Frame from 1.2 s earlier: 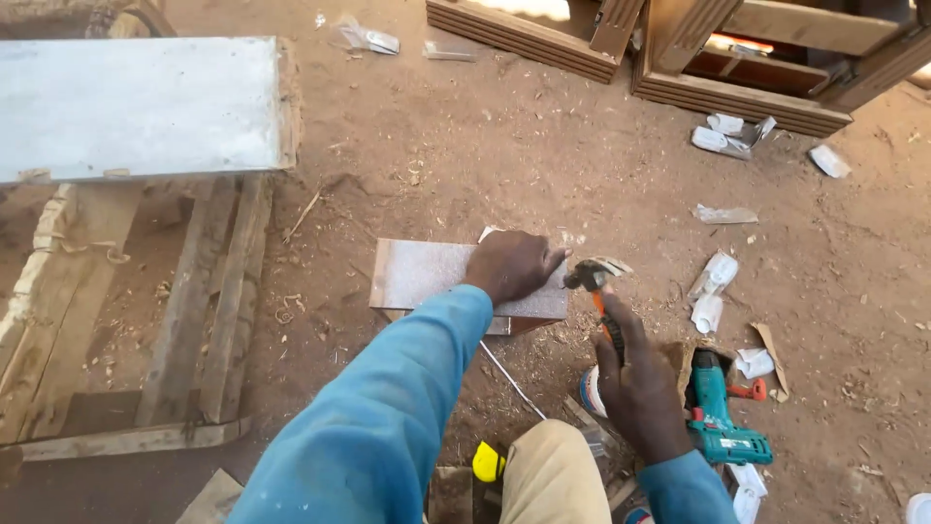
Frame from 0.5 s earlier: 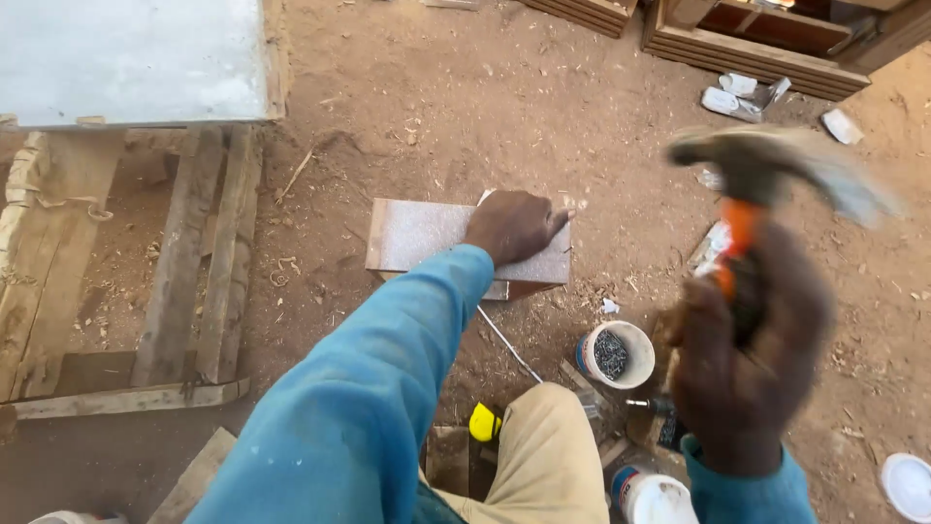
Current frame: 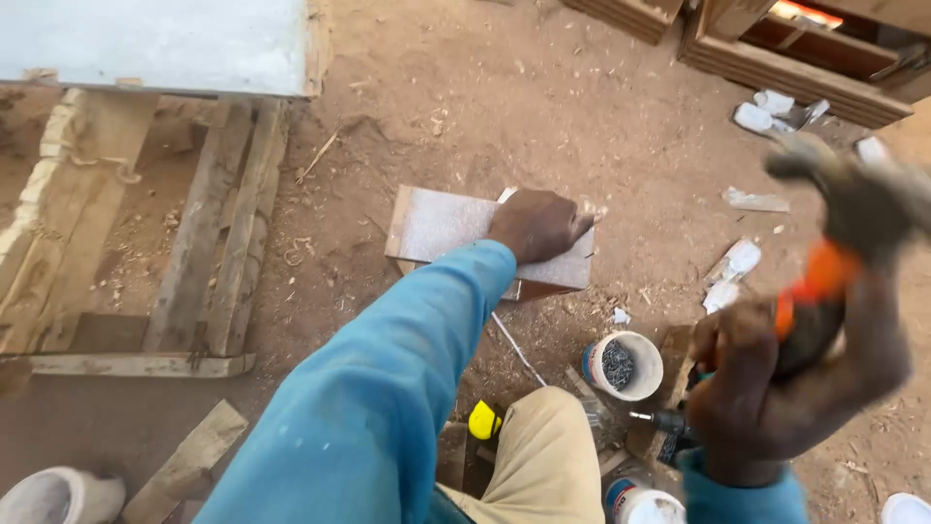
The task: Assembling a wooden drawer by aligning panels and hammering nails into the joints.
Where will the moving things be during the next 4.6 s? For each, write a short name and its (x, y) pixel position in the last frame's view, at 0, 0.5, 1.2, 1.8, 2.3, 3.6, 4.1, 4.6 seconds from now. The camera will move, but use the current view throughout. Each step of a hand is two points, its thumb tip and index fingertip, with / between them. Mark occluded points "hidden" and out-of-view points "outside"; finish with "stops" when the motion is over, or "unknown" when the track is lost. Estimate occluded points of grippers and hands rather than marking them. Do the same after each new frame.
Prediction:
claw hammer with orange and black handle: (829, 265) (794, 320) (709, 221) (632, 280) (629, 269) (628, 316) (551, 359) (530, 366)
wooden drawer frame: (484, 245) (481, 237) (481, 230) (493, 240) (490, 243) (497, 221) (465, 256) (417, 283)
left hand: (596, 208)/(557, 226) (593, 210)/(556, 226) (593, 214)/(560, 228) (601, 212)/(559, 231) (592, 211)/(553, 230) (599, 206)/(577, 215) (558, 217)/(557, 209) (386, 276)/(358, 265)
right hand: (736, 289)/(755, 280) (709, 328)/(779, 313) (689, 292)/(735, 232) (638, 303)/(653, 277) (615, 296)/(633, 252) (623, 371)/(644, 332) (559, 391)/(553, 351) (568, 278)/(553, 273)

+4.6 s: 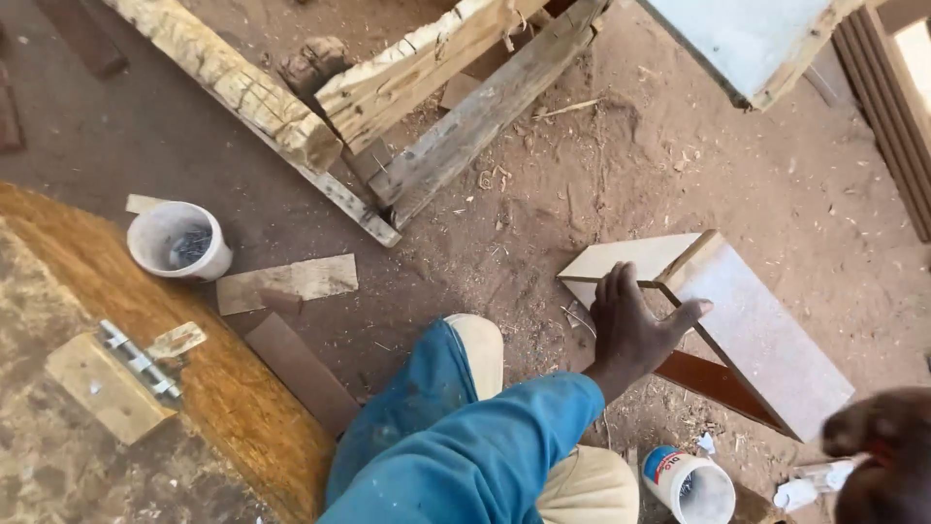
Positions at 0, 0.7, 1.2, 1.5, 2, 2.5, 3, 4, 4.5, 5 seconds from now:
claw hammer with orange and black handle: (691, 452) (684, 458) outside (631, 449) (721, 288) stops
wooden drawer frame: (713, 332) (694, 359) (586, 386) (553, 309) (588, 267) (585, 247) (566, 246) (658, 258) (647, 265) (653, 258)
left hand: (706, 311)/(632, 262) (645, 328)/(598, 289) (487, 335)/(509, 345) (453, 244)/(465, 246) (472, 258)/(468, 280) (481, 232)/(471, 261) (478, 225)/(464, 253) (580, 218)/(558, 242) (580, 218)/(563, 239) (578, 215)/(543, 235)
right hand: (884, 441)/(866, 424) (661, 477)/(679, 440) outside/(586, 500) (610, 474)/(610, 443) (691, 302)/(660, 305) (701, 264)/(665, 294) (676, 287)/(644, 310) (774, 313)/(732, 326) (751, 330)/(717, 335) (763, 317)/(732, 335)

